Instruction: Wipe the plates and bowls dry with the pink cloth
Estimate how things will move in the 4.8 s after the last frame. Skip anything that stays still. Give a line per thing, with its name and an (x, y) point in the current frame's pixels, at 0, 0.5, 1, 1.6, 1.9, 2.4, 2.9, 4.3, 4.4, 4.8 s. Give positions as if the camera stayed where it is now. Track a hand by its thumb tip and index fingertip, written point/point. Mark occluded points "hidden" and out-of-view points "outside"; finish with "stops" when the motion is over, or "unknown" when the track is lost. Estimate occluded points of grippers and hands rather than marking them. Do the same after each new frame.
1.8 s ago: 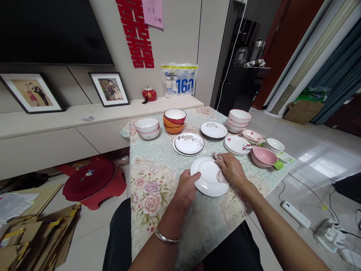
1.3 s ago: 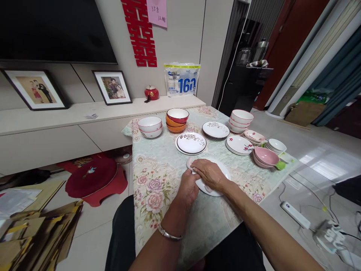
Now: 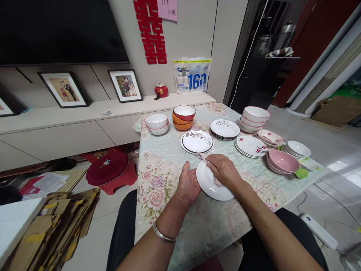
pink cloth: (210, 166) (202, 175) (206, 177) (219, 174) (205, 176) (206, 172) (206, 194) (218, 183) (212, 184) (222, 186)
left hand: (190, 162)/(207, 164) (189, 161)/(203, 164) (190, 161)/(208, 165) (192, 162)/(207, 164) (192, 163)/(205, 165) (192, 163)/(205, 164) (190, 163)/(207, 165) (207, 173)/(206, 169) stops
right hand: (207, 164)/(204, 162) (206, 175)/(204, 177) (209, 179)/(210, 182) (218, 169)/(216, 171) (207, 175)/(206, 178) (204, 164)/(201, 165) (209, 192)/(211, 198) (218, 172)/(219, 175) (209, 171)/(211, 174) (219, 172)/(219, 176)

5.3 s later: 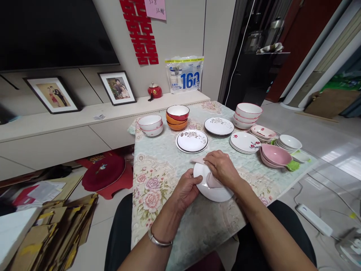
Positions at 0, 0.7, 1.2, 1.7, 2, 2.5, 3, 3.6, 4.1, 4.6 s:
white plate: (213, 181) (211, 181) (205, 175) (203, 173) (204, 173) (204, 173) (205, 174) (205, 174) (206, 176) (209, 180)
pink cloth: (210, 175) (213, 173) (222, 172) (220, 173) (212, 168) (218, 169) (215, 164) (207, 163) stops
left hand: (206, 177)/(202, 171) (201, 170)/(202, 165) (197, 173)/(196, 163) (196, 173)/(194, 162) (197, 175)/(195, 162) (196, 175)/(194, 165) (197, 176)/(196, 165) (195, 174)/(195, 163) (196, 178)/(196, 166) (197, 174)/(198, 166)
right hand: (206, 161)/(203, 161) (209, 168)/(205, 157) (219, 167)/(219, 170) (218, 164)/(222, 169) (211, 162)/(210, 163) (224, 175)/(214, 157) (215, 162)/(212, 157) (209, 161)/(205, 157) (209, 159)/(206, 155) (210, 158)/(208, 158)

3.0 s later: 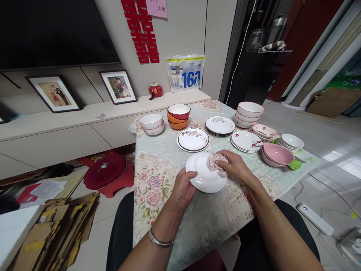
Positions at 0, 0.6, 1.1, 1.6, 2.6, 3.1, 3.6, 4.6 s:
white plate: (206, 172) (206, 173) (208, 175) (210, 179) (210, 182) (210, 184) (209, 185) (207, 179)
pink cloth: (216, 163) (208, 162) (205, 159) (207, 160) (195, 168) (192, 170) (195, 168) (202, 166)
left hand: (198, 175)/(197, 163) (196, 173)/(196, 162) (197, 177)/(197, 165) (198, 173)/(199, 165) (200, 178)/(198, 166) (203, 179)/(202, 168) (201, 176)/(198, 165) (191, 165)/(198, 161)
right hand: (217, 161)/(213, 156) (210, 160)/(206, 156) (210, 158)/(207, 154) (211, 157)/(209, 157) (198, 165)/(193, 164) (194, 167)/(188, 166) (197, 165)/(191, 162) (204, 161)/(200, 158)

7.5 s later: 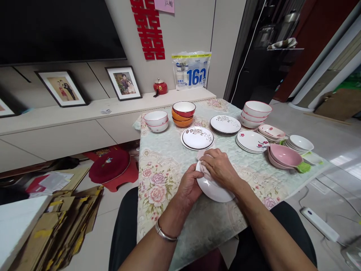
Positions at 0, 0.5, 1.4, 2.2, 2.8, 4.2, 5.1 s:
pink cloth: (204, 166) (203, 166) (200, 165) (200, 171) (204, 170) (217, 162) (210, 168)
right hand: (203, 163)/(200, 163) (203, 162)/(201, 162) (200, 165)/(199, 166) (199, 166)/(199, 170) (202, 165)/(203, 168) (218, 153)/(215, 155) (209, 163)/(206, 164)

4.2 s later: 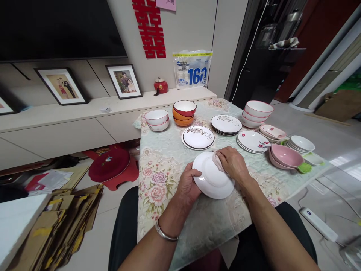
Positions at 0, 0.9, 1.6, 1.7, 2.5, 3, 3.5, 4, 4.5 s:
pink cloth: (218, 162) (211, 168) (214, 165) (215, 164) (215, 162) (215, 161) (199, 161) (215, 160) (216, 160)
right hand: (218, 153)/(215, 154) (210, 162)/(207, 163) (212, 159)/(211, 160) (215, 157)/(213, 159) (216, 154)/(215, 156) (216, 154)/(213, 154) (203, 164)/(196, 159) (216, 155)/(213, 154) (218, 153)/(215, 153)

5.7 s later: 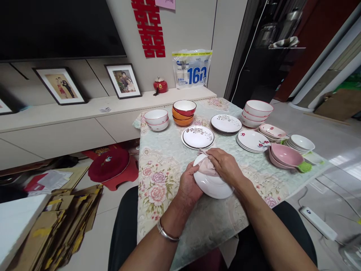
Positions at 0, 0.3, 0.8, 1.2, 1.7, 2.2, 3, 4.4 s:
pink cloth: (208, 166) (205, 168) (217, 159) (202, 166) (213, 155) (216, 153) (209, 154) (199, 160)
left hand: (200, 166)/(199, 157) (195, 160)/(205, 157) (196, 161)/(206, 157) (197, 163)/(206, 159) (200, 169)/(200, 160) (204, 172)/(203, 157) (197, 160)/(203, 155) (204, 168)/(203, 159)
right hand: (210, 156)/(205, 153) (209, 159)/(203, 154) (221, 152)/(220, 154) (199, 170)/(196, 160) (214, 156)/(212, 154) (220, 153)/(218, 155) (213, 157)/(208, 153) (205, 162)/(199, 160)

